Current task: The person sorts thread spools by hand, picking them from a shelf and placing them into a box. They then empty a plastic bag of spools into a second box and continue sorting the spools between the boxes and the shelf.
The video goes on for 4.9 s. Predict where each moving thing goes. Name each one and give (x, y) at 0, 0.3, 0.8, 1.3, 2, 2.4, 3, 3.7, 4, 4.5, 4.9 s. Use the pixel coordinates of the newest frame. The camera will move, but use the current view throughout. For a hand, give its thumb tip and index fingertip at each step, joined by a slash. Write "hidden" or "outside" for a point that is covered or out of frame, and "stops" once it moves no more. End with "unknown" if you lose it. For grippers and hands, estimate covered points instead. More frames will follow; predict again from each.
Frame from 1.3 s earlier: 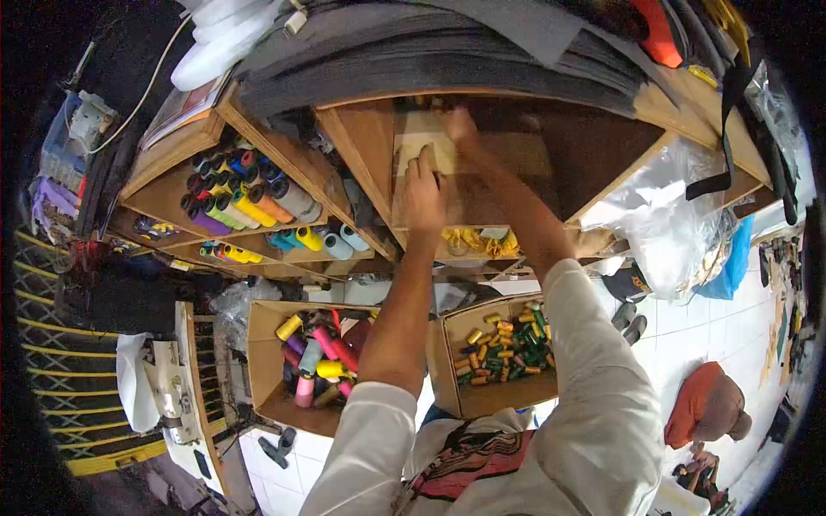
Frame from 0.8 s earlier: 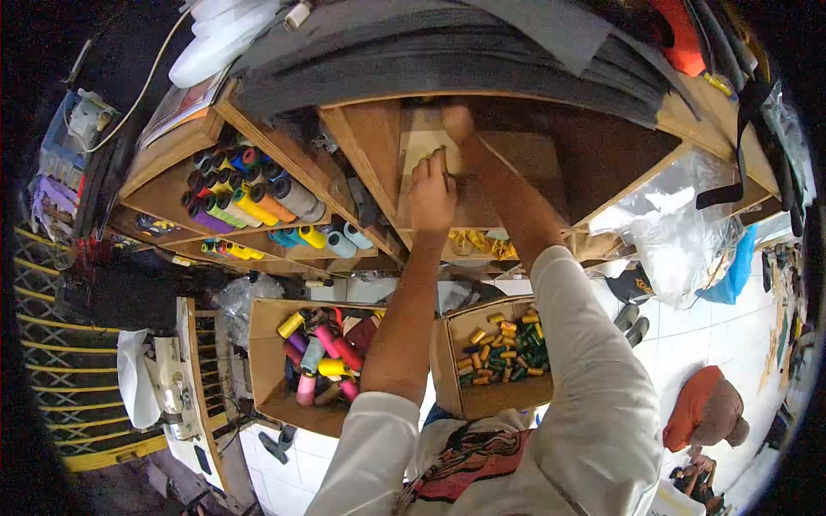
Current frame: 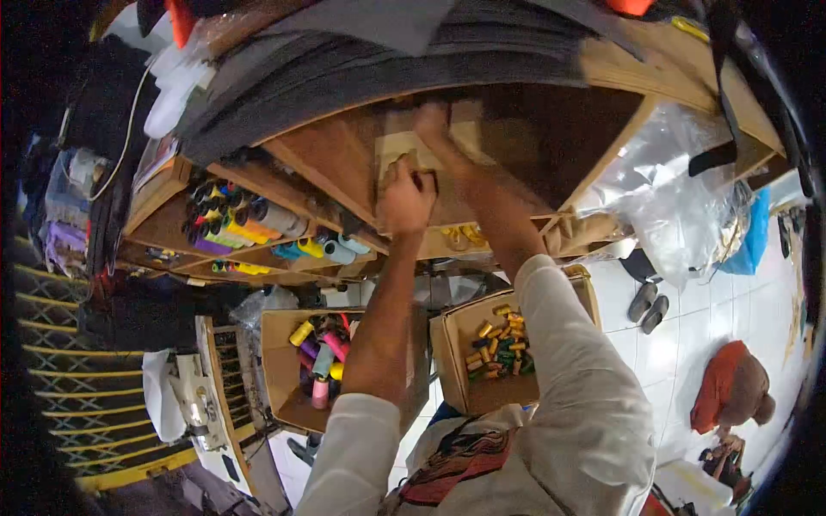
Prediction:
small green thread spool: hidden hidden hidden hidden hidden (515, 390) (487, 408) (480, 389) (496, 362) (494, 242) (448, 126)
left hand: (423, 171)/(407, 158) (421, 174)/(403, 163) (430, 181)/(413, 179) (434, 184)/(421, 176) (513, 382)/(516, 369) (506, 381)/(508, 364) (487, 409)/(483, 388) (485, 385)/(473, 373) (492, 364)/(488, 347) (417, 184)/(416, 178) (435, 170)/(426, 155)
right hand: (417, 104)/(426, 93) (477, 205)/(481, 188) (571, 367)/(577, 356) (532, 366)/(532, 355) (509, 353)/(509, 352) (528, 374)/(516, 378) (505, 395)/(497, 382) (485, 385)/(483, 373) (497, 359)/(497, 344) (494, 249)/(501, 236) (447, 133)/(458, 125)

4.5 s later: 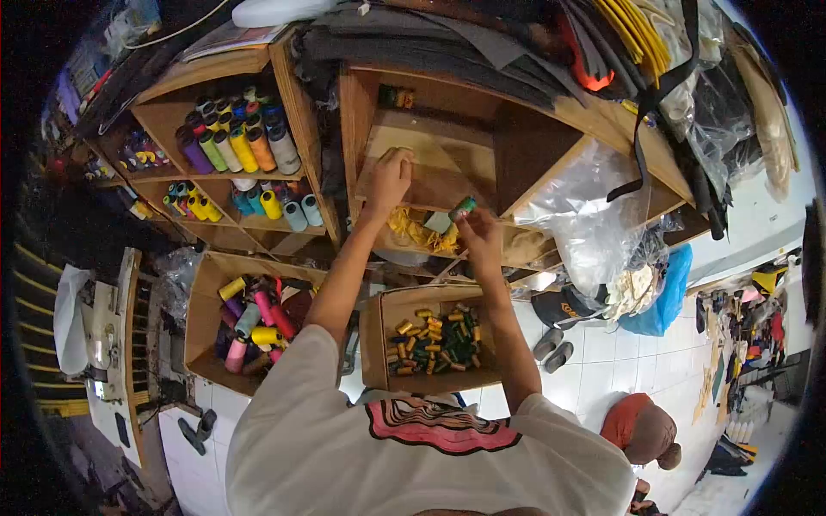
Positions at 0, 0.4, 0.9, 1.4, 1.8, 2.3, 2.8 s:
small green thread spool: (463, 208) (438, 133) (428, 116) (420, 101) (420, 101) hidden hidden
left hand: (407, 162)/(407, 158) (414, 164)/(410, 151) (416, 170)/(412, 154) (414, 165)/(413, 147) (415, 159)/(412, 148) (454, 363)/(455, 358) (430, 364)/(428, 360)
right hand: (458, 218)/(463, 213) (433, 139)/(443, 136) (421, 107)/(427, 107) (422, 110)/(425, 107) (438, 143)/(440, 134) (467, 364)/(469, 349) (496, 371)/(492, 363)

